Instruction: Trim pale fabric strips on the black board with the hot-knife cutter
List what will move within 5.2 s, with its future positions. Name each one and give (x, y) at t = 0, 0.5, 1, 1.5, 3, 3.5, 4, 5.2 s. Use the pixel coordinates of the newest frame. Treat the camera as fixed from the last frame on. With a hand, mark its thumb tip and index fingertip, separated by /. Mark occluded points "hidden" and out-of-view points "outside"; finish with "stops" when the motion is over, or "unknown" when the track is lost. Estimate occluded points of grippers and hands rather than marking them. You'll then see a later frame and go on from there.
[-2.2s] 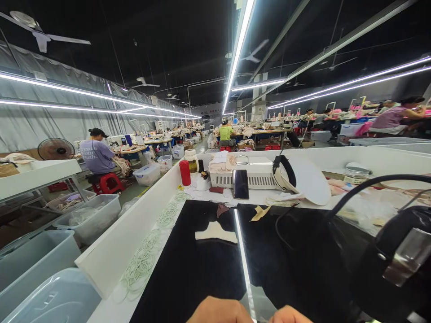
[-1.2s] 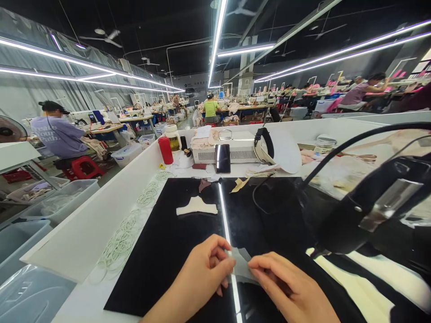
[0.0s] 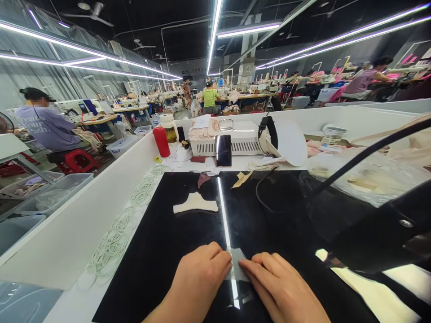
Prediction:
translucent pale fabric piece: (236, 265) (236, 264) (235, 264) (234, 264) (240, 262) (245, 271) (251, 280) (252, 282)
black hot-knife cutter: (391, 229) (391, 229) (391, 229) (391, 229) (391, 229) (391, 229) hidden (302, 216)
left hand: (226, 259)/(229, 266) (227, 258)/(228, 265) (225, 256)/(228, 265) (221, 254)/(225, 261) (251, 284)/(241, 267) unknown

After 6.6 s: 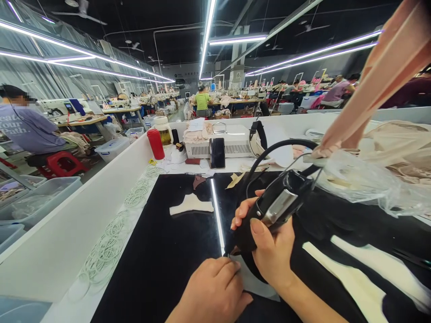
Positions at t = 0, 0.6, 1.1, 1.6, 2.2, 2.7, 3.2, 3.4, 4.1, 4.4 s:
translucent pale fabric piece: (247, 277) (247, 277) (248, 277) (248, 276) (250, 277) (228, 277) (227, 279) (226, 280) (224, 284) (223, 286)
black hot-knife cutter: (273, 208) (318, 222) (376, 242) (361, 243) (382, 247) (285, 227) (258, 222) (255, 227) (250, 231) (252, 231)
left hand: (256, 297)/(243, 279) (253, 294)/(248, 280) (252, 293)/(247, 280) (249, 292)/(246, 279) (250, 292)/(249, 278) (202, 264)/(210, 258) (209, 288)/(210, 281) (209, 291)/(212, 277) (210, 292)/(213, 283) (209, 288)/(212, 285)
right hand: (249, 213)/(257, 198) (289, 229)/(292, 207) (336, 245)/(334, 219) (323, 246)/(325, 223) (333, 253)/(331, 223) (255, 240)/(263, 217) (230, 234)/(241, 216) (226, 237)/(238, 216) (221, 244)/(233, 220) (223, 246)/(233, 231)

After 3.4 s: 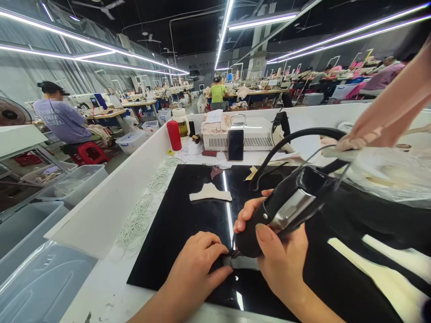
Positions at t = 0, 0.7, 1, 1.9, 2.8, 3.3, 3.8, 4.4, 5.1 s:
translucent pale fabric piece: (244, 262) (242, 265) (241, 266) (240, 268) (231, 271) (246, 274) (255, 264) (255, 264) (251, 270)
black hot-knife cutter: (285, 210) (279, 213) (281, 214) (281, 217) (286, 225) (302, 218) (318, 204) (307, 210) (310, 220)
left hand: (227, 270)/(230, 258) (228, 270)/(231, 263) (228, 267)/(230, 264) (224, 277)/(228, 272) (218, 273)/(224, 269) (222, 277)/(231, 276) (240, 283)/(252, 250) (247, 301)/(251, 250) (249, 306)/(252, 245)
right hand: (253, 217)/(265, 200) (250, 222)/(260, 203) (251, 225)/(260, 213) (251, 226)/(259, 209) (255, 236)/(259, 211) (263, 230)/(269, 206) (281, 212)/(292, 194) (272, 216)/(282, 200) (273, 226)/(279, 210)

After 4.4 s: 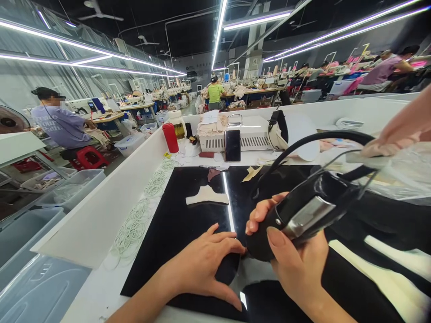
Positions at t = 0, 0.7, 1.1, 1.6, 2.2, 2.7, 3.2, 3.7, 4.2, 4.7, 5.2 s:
translucent pale fabric piece: (253, 270) (250, 277) (241, 285) (240, 265) (242, 254) (231, 262) (230, 268) (230, 272) (230, 273) stops
black hot-knife cutter: (302, 215) (305, 227) (309, 239) (312, 234) (320, 225) (331, 217) (306, 228) (308, 232) (307, 239) (305, 238) (309, 237)
left hand: (246, 310)/(249, 255) (248, 316)/(250, 250) (248, 316)/(253, 244) (243, 307)/(244, 270) (217, 241)/(223, 244) (218, 239)/(227, 240) (240, 321)/(248, 260) outside/(250, 260) outside/(250, 262) outside/(251, 266) outside/(252, 265)
right hand: (266, 223)/(276, 205) (267, 233)/(274, 215) (266, 245)/(269, 222) (274, 240)/(277, 217) (284, 228)/(288, 210) (288, 217)/(299, 202) (268, 231)/(276, 216) (267, 233)/(276, 218) (267, 243)/(275, 222) stops

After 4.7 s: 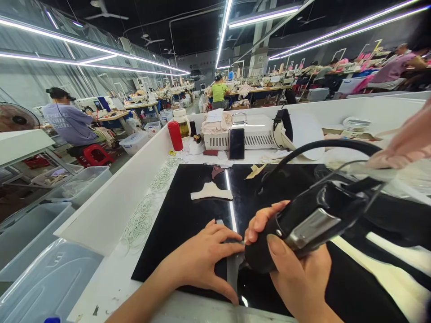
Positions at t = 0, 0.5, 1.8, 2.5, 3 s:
translucent pale fabric piece: (234, 265) (235, 265) (249, 249) (241, 253) (247, 253)
black hot-knife cutter: (305, 226) (308, 225) (351, 216) (312, 220) (320, 215)
left hand: (244, 309)/(253, 257) (244, 310)/(255, 256) (235, 257)/(241, 259) (240, 271)/(249, 260) (240, 272)/(250, 263)
right hand: (268, 230)/(276, 214) (268, 230)/(277, 214) (305, 216)/(319, 201) (275, 226)/(285, 210) (282, 219)/(293, 207)

